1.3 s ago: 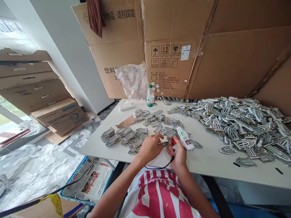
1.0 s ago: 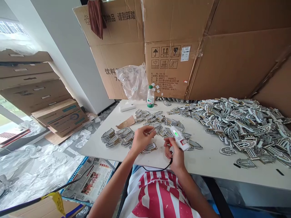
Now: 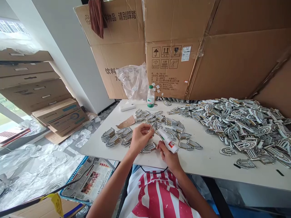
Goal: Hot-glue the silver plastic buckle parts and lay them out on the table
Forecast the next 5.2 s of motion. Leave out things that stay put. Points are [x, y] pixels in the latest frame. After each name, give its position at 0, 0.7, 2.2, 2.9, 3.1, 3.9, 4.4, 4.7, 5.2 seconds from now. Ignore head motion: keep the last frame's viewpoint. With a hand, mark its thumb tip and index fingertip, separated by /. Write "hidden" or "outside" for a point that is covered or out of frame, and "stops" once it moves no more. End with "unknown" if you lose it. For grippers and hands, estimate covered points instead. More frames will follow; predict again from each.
silver plastic buckle part: [152, 128] [152, 127] [142, 125] [147, 128] [148, 129] [148, 127] [139, 124] [130, 125] hidden
left hand: [156, 129]/[152, 129] [154, 129]/[152, 128] [148, 126]/[144, 123] [152, 129]/[150, 126] [152, 129]/[150, 126] [150, 128]/[151, 125] [143, 123]/[142, 121] [135, 124]/[135, 122] [140, 133]/[140, 132]

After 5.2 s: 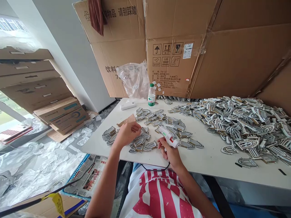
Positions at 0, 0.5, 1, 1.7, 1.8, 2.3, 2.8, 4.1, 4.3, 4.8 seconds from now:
white hot glue gun: [170, 137] [170, 137] [174, 136] [178, 136] [179, 136] [179, 136] [176, 136] [168, 140] [169, 140] [168, 138]
silver plastic buckle part: hidden hidden [159, 128] [159, 128] [159, 128] [159, 129] [159, 129] [152, 128] stops
left hand: [141, 132]/[141, 130] [139, 137]/[142, 137] [138, 137]/[142, 137] [148, 131]/[151, 132] [152, 131]/[155, 131] [157, 130]/[158, 131] [155, 132]/[156, 133] [154, 130]/[152, 131] [155, 130]/[152, 131] [153, 129]/[152, 131]
right hand: [160, 138]/[158, 142] [161, 138]/[159, 142] [165, 136]/[165, 140] [168, 135]/[168, 140] [168, 135]/[169, 140] [169, 135]/[169, 139] [167, 135]/[166, 140] [159, 140]/[160, 149] [159, 140]/[160, 150] [159, 139]/[156, 140]

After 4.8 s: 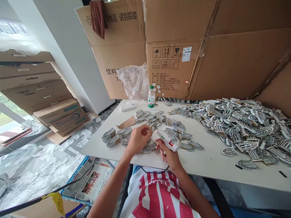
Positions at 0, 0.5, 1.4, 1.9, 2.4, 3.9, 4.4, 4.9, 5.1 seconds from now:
white hot glue gun: [168, 140] [167, 138] [167, 140] [166, 141] [166, 141] [166, 141] [169, 141] [176, 138] [175, 138]
silver plastic buckle part: [152, 128] [151, 127] [141, 125] [147, 128] [147, 128] [148, 127] [149, 129] [159, 140] [158, 139]
left hand: [153, 131]/[152, 133] [149, 130]/[151, 131] [147, 125]/[142, 123] [151, 130]/[149, 125] [152, 130]/[150, 125] [151, 129]/[151, 126] [152, 129]/[150, 125] [161, 138]/[159, 139] [159, 137]/[158, 139]
right hand: [159, 141]/[156, 142] [159, 140]/[156, 142] [159, 141]/[155, 145] [157, 143]/[154, 147] [157, 142]/[154, 148] [157, 141]/[155, 148] [160, 141]/[156, 146] [165, 137]/[163, 142] [164, 138]/[163, 143]

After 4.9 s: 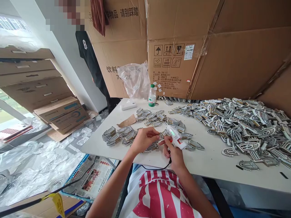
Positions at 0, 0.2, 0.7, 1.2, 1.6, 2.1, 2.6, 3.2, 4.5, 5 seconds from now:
white hot glue gun: [176, 137] [176, 137] [177, 137] [175, 137] [175, 136] [174, 137] [173, 136] [173, 136] [170, 139] [170, 140]
silver plastic buckle part: [159, 139] [158, 138] [157, 138] [154, 138] [143, 127] [139, 121] hidden hidden hidden hidden
left hand: [161, 137]/[159, 138] [160, 136]/[158, 138] [163, 141]/[160, 135] [160, 142]/[159, 136] [145, 130]/[146, 125] [139, 125]/[141, 121] [143, 125]/[142, 124] [149, 126]/[148, 126] [155, 128]/[151, 132] [154, 129]/[151, 132]
right hand: [165, 136]/[164, 141] [164, 137]/[163, 142] [165, 136]/[165, 141] [163, 138]/[161, 142] [165, 136]/[161, 139] [164, 137]/[161, 139] [163, 136]/[160, 140] [162, 137]/[160, 140] [160, 139]/[160, 150] [160, 139]/[158, 150]

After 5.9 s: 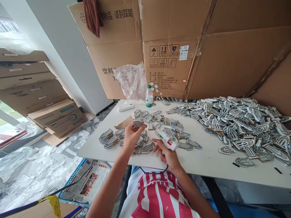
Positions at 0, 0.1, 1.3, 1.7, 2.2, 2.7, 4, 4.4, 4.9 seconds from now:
white hot glue gun: [166, 139] [166, 140] [165, 141] [164, 142] [164, 141] [177, 139] [176, 137] stops
silver plastic buckle part: [139, 124] [139, 125] [147, 129] [148, 130] [147, 130] [150, 131] hidden hidden hidden
silver plastic buckle part: hidden hidden hidden hidden hidden hidden hidden [155, 128] [157, 139]
left hand: [146, 126]/[144, 123] [146, 126]/[144, 124] [150, 130]/[149, 126] [150, 131]/[149, 126] [147, 131]/[149, 127] [151, 133]/[153, 127] [151, 128]/[149, 124] [154, 132]/[155, 126] [159, 142]/[161, 136]
right hand: [157, 140]/[152, 140] [158, 140]/[152, 140] [156, 141]/[156, 152] [155, 142]/[159, 155] [156, 141]/[152, 147] [167, 137]/[163, 139] [165, 136]/[163, 139] [166, 136]/[163, 138] [165, 136]/[165, 142]

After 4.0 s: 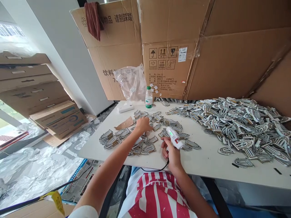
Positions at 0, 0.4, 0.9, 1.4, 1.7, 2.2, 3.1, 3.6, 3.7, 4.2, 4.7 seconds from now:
white hot glue gun: [175, 137] [174, 138] [176, 137] [169, 139] [166, 141] [166, 142] stops
silver plastic buckle part: hidden [154, 129] [156, 140] [152, 132] [148, 128] [149, 129] [148, 128] [140, 124] [140, 125] [144, 127] [146, 130]
left hand: [151, 129]/[149, 125] [153, 132]/[154, 127] [158, 142]/[160, 136] [150, 133]/[151, 130] [148, 130]/[148, 127] [149, 131]/[150, 128] [147, 129]/[148, 127] [145, 127]/[143, 126] [145, 127]/[142, 124] [148, 129]/[147, 127] [151, 131]/[148, 129]
right hand: [164, 137]/[162, 140] [165, 137]/[162, 139] [164, 136]/[164, 143] [160, 139]/[157, 142] [156, 142]/[153, 147] [156, 142]/[156, 153] [155, 142]/[151, 144] [155, 143]/[152, 148] [155, 143]/[152, 147] [155, 143]/[151, 148] [154, 142]/[155, 153]

